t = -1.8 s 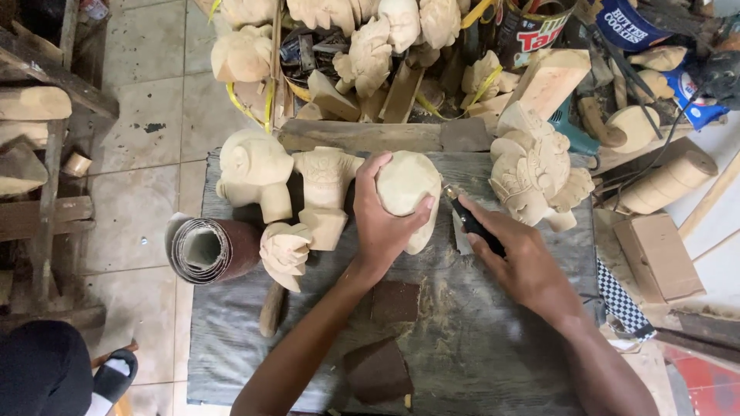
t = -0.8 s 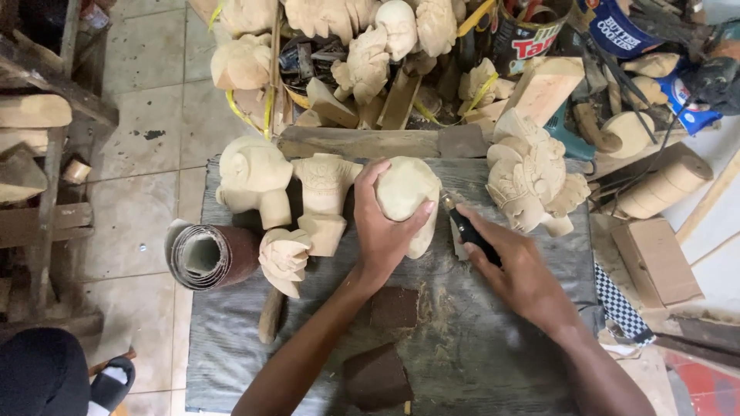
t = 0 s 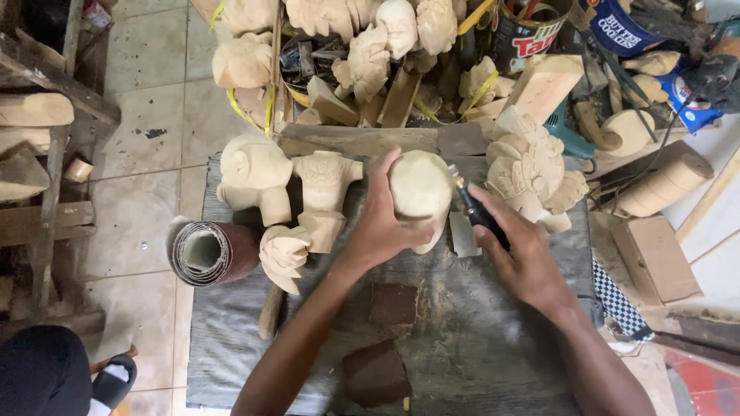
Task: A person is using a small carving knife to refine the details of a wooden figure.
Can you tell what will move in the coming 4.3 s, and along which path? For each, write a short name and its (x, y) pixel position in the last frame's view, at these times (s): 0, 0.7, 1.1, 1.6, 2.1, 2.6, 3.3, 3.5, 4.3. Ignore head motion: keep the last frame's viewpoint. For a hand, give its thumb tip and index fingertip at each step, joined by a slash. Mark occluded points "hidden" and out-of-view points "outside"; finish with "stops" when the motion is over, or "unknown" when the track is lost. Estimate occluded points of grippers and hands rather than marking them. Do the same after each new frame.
smooth rounded wooden head: (421, 191) (413, 189) (413, 190) (413, 188) (415, 189) (419, 199) (417, 204) (412, 207) (417, 211)
black-handled carving tool: (479, 211) (464, 227) (464, 223) (463, 233) (461, 235) (467, 232) (467, 234) (466, 237) (473, 227)
left hand: (434, 229)/(395, 152) (436, 213)/(391, 149) (433, 217)/(392, 151) (433, 215)/(393, 148) (434, 216)/(396, 148) (434, 225)/(407, 151) (438, 228)/(406, 159) (431, 228)/(411, 163) (436, 242)/(420, 173)
right hand: (477, 232)/(474, 191) (459, 246)/(453, 215) (463, 237)/(456, 203) (460, 250)/(453, 221) (455, 253)/(447, 225) (458, 248)/(448, 212) (466, 243)/(453, 216) (459, 249)/(451, 228) (467, 240)/(460, 220)

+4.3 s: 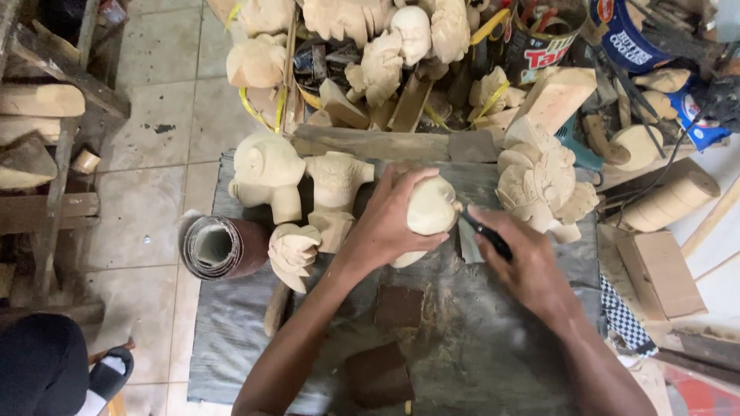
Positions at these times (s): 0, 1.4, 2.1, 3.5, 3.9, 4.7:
black-handled carving tool: (483, 230) (469, 235) (469, 236) (479, 214) (480, 222) (474, 245)
right hand: (477, 243)/(471, 222) (470, 248)/(464, 230) (471, 250)/(466, 234) (477, 234)/(470, 216) (479, 239)/(474, 220) (471, 252)/(458, 236)

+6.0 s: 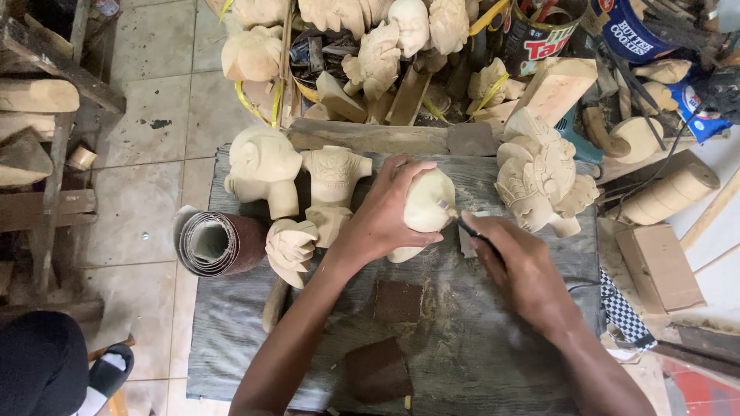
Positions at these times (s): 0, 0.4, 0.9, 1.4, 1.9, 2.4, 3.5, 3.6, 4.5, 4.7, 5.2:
black-handled carving tool: (475, 235) (474, 232) (474, 232) (466, 248) (472, 242) (482, 221) (477, 230) (480, 220) (475, 232) (482, 219) (481, 221)
right hand: (476, 247)/(468, 233) (475, 247)/(468, 231) (474, 245)/(468, 231) (458, 256)/(448, 240) (462, 252)/(457, 235) (480, 232)/(474, 215) (471, 243)/(464, 224) (476, 237)/(472, 218) (468, 242)/(461, 226) (480, 236)/(474, 216) (478, 235)/(469, 216)

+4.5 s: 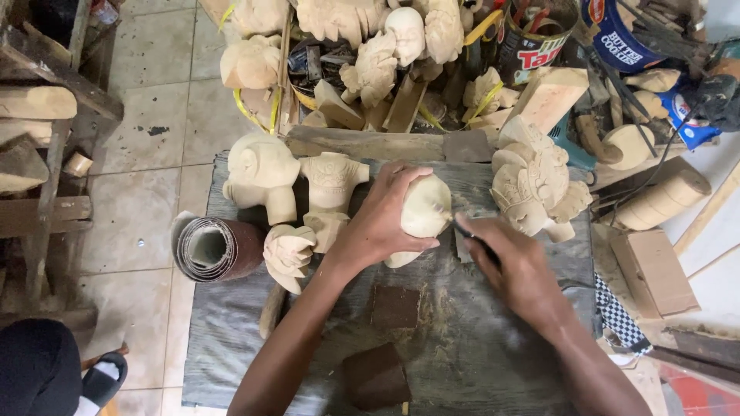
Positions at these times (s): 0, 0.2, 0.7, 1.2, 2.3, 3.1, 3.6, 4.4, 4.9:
smooth rounded wooden head: (424, 211) (424, 213) (425, 212) (424, 212) (424, 195) stops
black-handled carving tool: (472, 237) (478, 224) (478, 226) (467, 252) (480, 229) (460, 246) (473, 229) (476, 227) (460, 243)
left hand: (438, 247)/(431, 171) (440, 248)/(431, 170) (439, 253)/(430, 173) (439, 250)/(432, 170) (444, 222)/(399, 153) (428, 230)/(414, 156) (433, 229)/(416, 155) stops
right hand: (465, 247)/(458, 231) (477, 240)/(471, 221) (475, 240)/(466, 221) (453, 258)/(446, 240) (474, 241)/(472, 213) (454, 253)/(442, 234) (474, 241)/(459, 214) (475, 242)/(463, 219) (458, 252)/(446, 232)

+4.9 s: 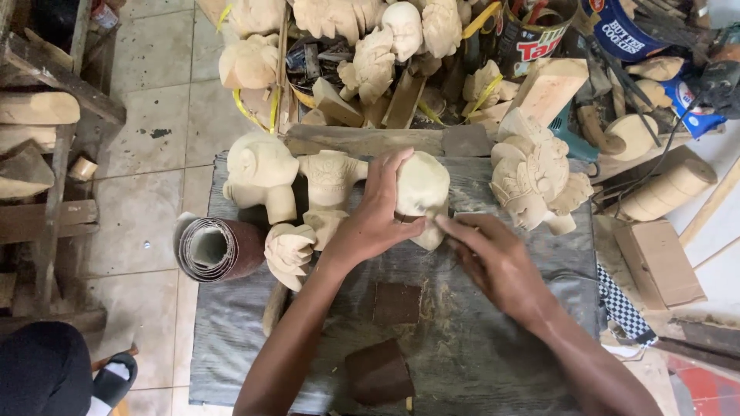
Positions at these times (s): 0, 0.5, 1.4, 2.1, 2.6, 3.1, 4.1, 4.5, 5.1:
black-handled carving tool: (458, 237) (467, 229) (473, 221) (473, 217) (468, 228) (460, 236) (464, 226) (459, 240) (455, 239)
left hand: (432, 223)/(414, 149) (429, 219)/(413, 149) (434, 216)/(402, 147) (412, 238)/(418, 157) (415, 237)/(391, 152) (408, 234)/(409, 156) (410, 248)/(408, 163) stops
right hand: (456, 246)/(443, 227) (467, 242)/(454, 220) (468, 231)/(460, 206) (474, 233)/(472, 210) (467, 236)/(459, 208) (452, 243)/(439, 220) (462, 240)/(447, 215) (458, 247)/(439, 226) (456, 247)/(436, 232)

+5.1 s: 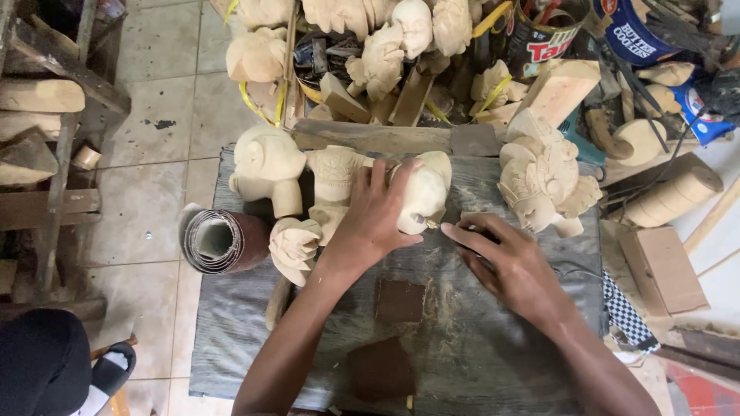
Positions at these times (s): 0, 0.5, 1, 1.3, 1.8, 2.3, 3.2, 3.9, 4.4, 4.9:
black-handled carving tool: (462, 239) (465, 235) (465, 235) (463, 237) (465, 235) (460, 236) (458, 242) (458, 240) (465, 225) (462, 223)
left hand: (416, 248)/(415, 163) (416, 248)/(416, 163) (415, 249)/(416, 163) (416, 250)/(416, 164) (416, 248)/(414, 163) (416, 250)/(415, 162) (408, 251)/(416, 163) (405, 251)/(416, 165) (423, 230)/(408, 150) (420, 231)/(406, 151)
right hand: (463, 248)/(444, 232) (467, 247)/(444, 220) (465, 245)/(446, 222) (465, 247)/(444, 227) (461, 244)/(448, 224) (464, 251)/(446, 232) (464, 252)/(448, 242) (462, 255)/(448, 237) (470, 232)/(453, 214) (466, 231)/(449, 214)

